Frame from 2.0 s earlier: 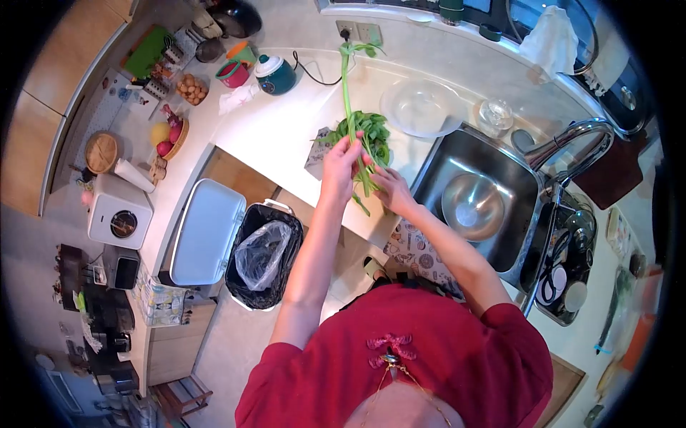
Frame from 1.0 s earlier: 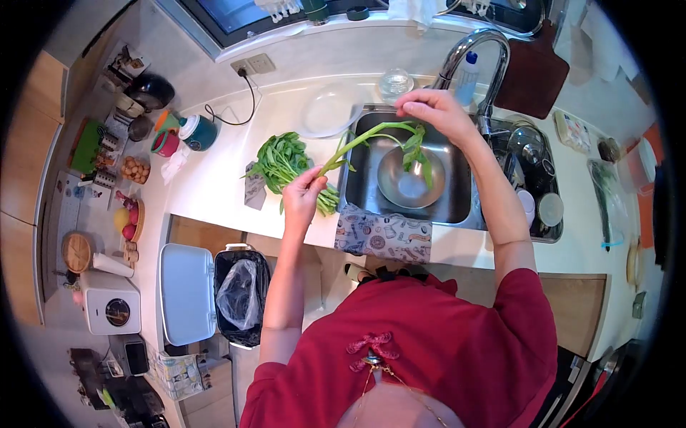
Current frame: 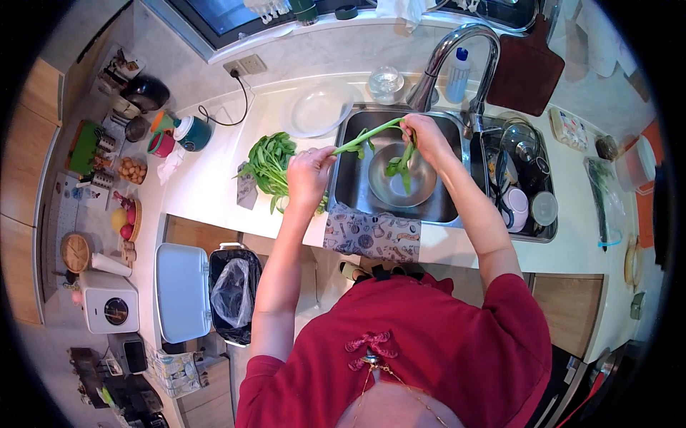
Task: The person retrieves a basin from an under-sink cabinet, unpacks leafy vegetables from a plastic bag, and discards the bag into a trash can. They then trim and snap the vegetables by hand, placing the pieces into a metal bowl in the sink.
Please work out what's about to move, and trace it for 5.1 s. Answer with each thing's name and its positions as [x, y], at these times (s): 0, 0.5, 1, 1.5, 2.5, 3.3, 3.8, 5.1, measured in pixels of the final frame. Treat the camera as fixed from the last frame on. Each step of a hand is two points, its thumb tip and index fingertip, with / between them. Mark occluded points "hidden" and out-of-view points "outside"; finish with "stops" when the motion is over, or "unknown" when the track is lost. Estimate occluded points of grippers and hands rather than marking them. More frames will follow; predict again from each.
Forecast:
leafy green stalk: [375, 131] [365, 142] [348, 152] [357, 157] [360, 158] [358, 152] [374, 160] [366, 141]
left hand: [334, 158]/[332, 150] [323, 165]/[321, 158] [324, 161]/[321, 153] [338, 170]/[335, 162] [334, 160]/[335, 152] [365, 152]/[362, 150] [363, 151]/[362, 151] [360, 140]/[363, 138]
right hand: [406, 120]/[404, 128] [403, 107]/[398, 114] [370, 147]/[365, 144] [376, 115]/[376, 116] [376, 127]/[376, 133] [368, 144]/[367, 147] [382, 157]/[381, 158] [374, 127]/[373, 132]

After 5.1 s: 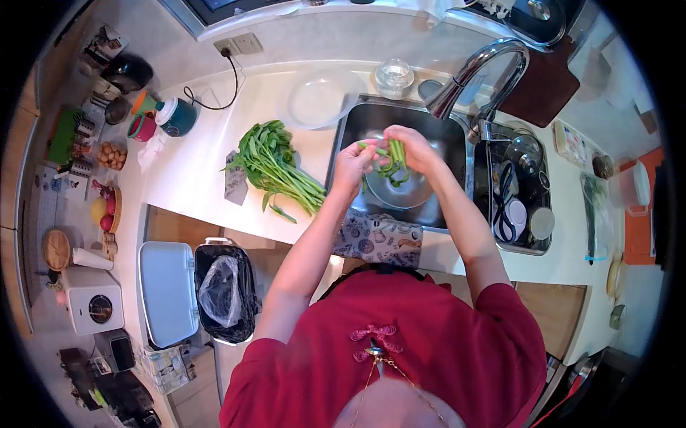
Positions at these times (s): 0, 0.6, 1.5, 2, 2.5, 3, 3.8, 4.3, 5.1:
leafy green stalk: [392, 157] [406, 163] [398, 192] stops
leafy green stalk: hidden hidden hidden hidden [281, 180] [279, 128] [366, 119] [388, 114] [360, 118]
left hand: [373, 145]/[376, 142] [342, 177]/[342, 177] [309, 197]/[302, 201] [301, 202]/[299, 206] [307, 199]/[304, 203] [300, 201]/[292, 205] [342, 180]/[346, 180] [349, 167]/[353, 166] [302, 134]/[309, 135]
right hand: [390, 132]/[387, 136] [391, 154]/[388, 149] [383, 196]/[379, 194] [329, 202]/[324, 198] [301, 195]/[302, 193] [308, 169]/[304, 168] [349, 171]/[346, 167] [418, 152]/[415, 141] [394, 118]/[393, 113]

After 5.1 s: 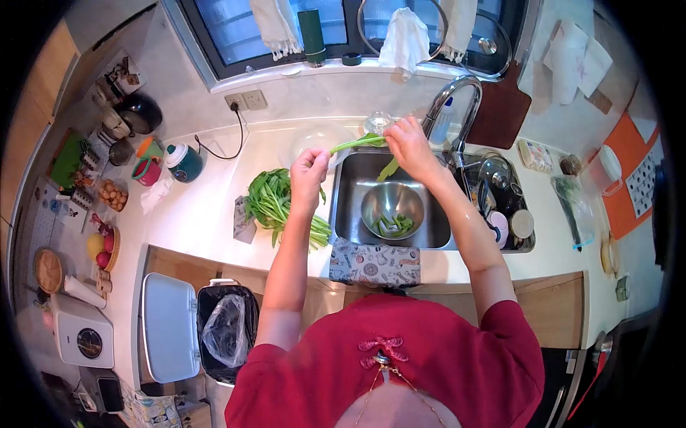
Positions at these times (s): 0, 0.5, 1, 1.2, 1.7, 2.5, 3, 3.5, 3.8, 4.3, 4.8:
leafy green stalk: [367, 140] [375, 137] [377, 147] [376, 149] [388, 149] [425, 159] [390, 175] [383, 180] [382, 189] [393, 214] [388, 220]
left hand: [326, 154]/[329, 156] [330, 157]/[333, 161] [346, 151]/[348, 158] [350, 145]/[353, 153] [366, 140]/[369, 150] [375, 151]/[371, 151] [377, 150]/[370, 148] [369, 174]/[367, 176] [361, 174]/[362, 177] [337, 198]/[340, 201] [318, 224]/[318, 226]
right hand: [389, 139]/[389, 135] [419, 113]/[414, 116] [388, 147]/[386, 141] [387, 152]/[385, 145] [400, 145]/[397, 143] [443, 119]/[434, 118] [385, 152]/[379, 147] [403, 159]/[400, 150] [390, 159]/[386, 153] [384, 188]/[378, 182] [353, 218]/[348, 216]

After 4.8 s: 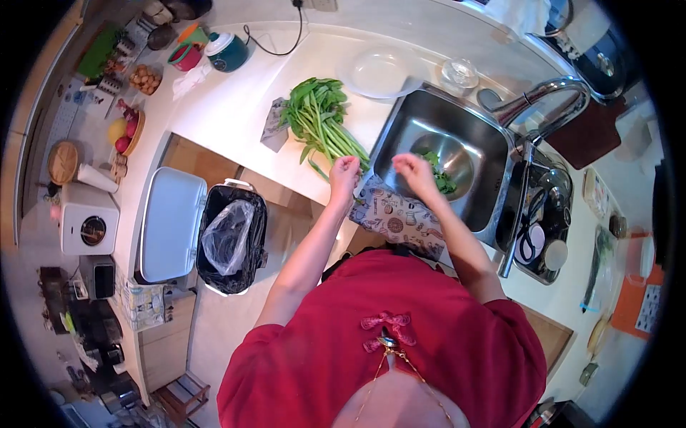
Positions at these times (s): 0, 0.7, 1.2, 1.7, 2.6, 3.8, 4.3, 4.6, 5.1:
leafy green stalk: hidden hidden hidden hidden hidden [318, 127] [385, 124] [400, 118] [422, 127]
small green stem scrap: hidden [365, 187] [373, 173] [289, 190] [229, 244] hidden hidden hidden hidden
left hand: [358, 158]/[357, 159] [333, 157]/[342, 151] [363, 170]/[366, 161] [277, 201]/[274, 196] [223, 243]/[224, 241] [333, 157]/[332, 152] [369, 191]/[368, 182] [372, 186]/[369, 178] [371, 178]/[369, 169]
right hand: [398, 165]/[394, 160] [370, 195]/[371, 188] [384, 172]/[379, 175] [312, 186]/[306, 182] [322, 188]/[317, 186] [364, 204]/[362, 203] [388, 152]/[380, 146] [391, 151]/[384, 141] [410, 145]/[409, 134]

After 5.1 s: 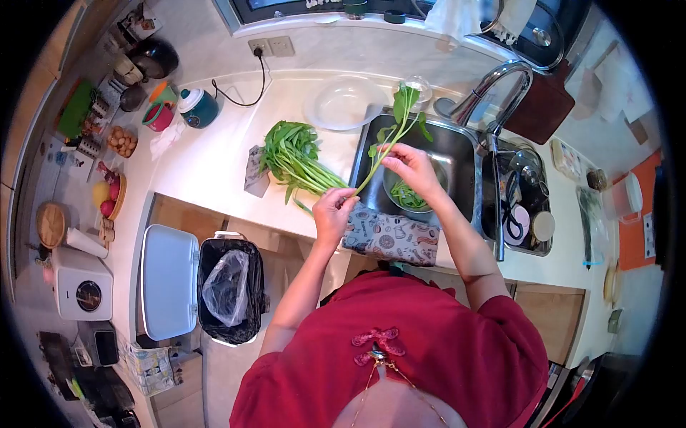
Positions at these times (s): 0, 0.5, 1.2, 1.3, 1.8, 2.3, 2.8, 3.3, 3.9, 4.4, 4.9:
leafy green stalk: [390, 142] [399, 141] [402, 141] [402, 142] [426, 147] [409, 151] [422, 162] [404, 158] [415, 176] [415, 170] [403, 172]
left hand: [356, 199]/[352, 190] [350, 189]/[349, 181] [341, 150]/[341, 143] [344, 145]/[343, 139] [370, 148]/[367, 154] [378, 145]/[375, 150] [382, 147]/[383, 158] [388, 146]/[389, 152] [390, 136]/[393, 136] [388, 134]/[391, 132] [404, 143]/[389, 127]
right hand: [384, 160]/[380, 151] [441, 125]/[446, 118] [421, 143]/[417, 142] [420, 145]/[415, 144] [455, 115]/[446, 118] [417, 149]/[413, 146] [438, 120]/[433, 123] [399, 150]/[399, 152] [403, 144]/[401, 156] [422, 133]/[422, 138] [412, 134]/[409, 136]

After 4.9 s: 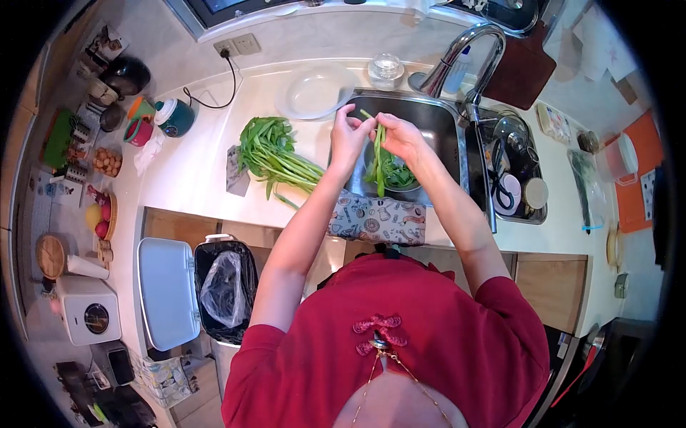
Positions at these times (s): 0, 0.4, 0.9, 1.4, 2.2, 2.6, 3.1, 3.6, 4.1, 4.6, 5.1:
leafy green stalk: [379, 152] [384, 148] [392, 151] [388, 148] [397, 152] [383, 178] stops
narrow green leaf: hidden hidden hidden [378, 127] [361, 159] [323, 177] [247, 266] [220, 294] [217, 294] [215, 293] hidden
left hand: [373, 122]/[356, 109] [375, 151]/[377, 149] [362, 140]/[362, 138] [376, 140]/[374, 135] [352, 130]/[358, 131] [313, 155]/[317, 151] [232, 254]/[231, 250] [208, 291]/[204, 287] [247, 289]/[238, 285] [278, 233]/[272, 226] [300, 192]/[298, 186]
right hand: [381, 112]/[378, 115] [396, 111]/[389, 115] [394, 116]/[386, 121] [388, 115]/[384, 123] [394, 125]/[389, 131] [353, 152]/[348, 151] [277, 230]/[272, 228] [279, 237]/[274, 236] [286, 230]/[283, 228] [304, 199]/[300, 195] [305, 186]/[305, 181]

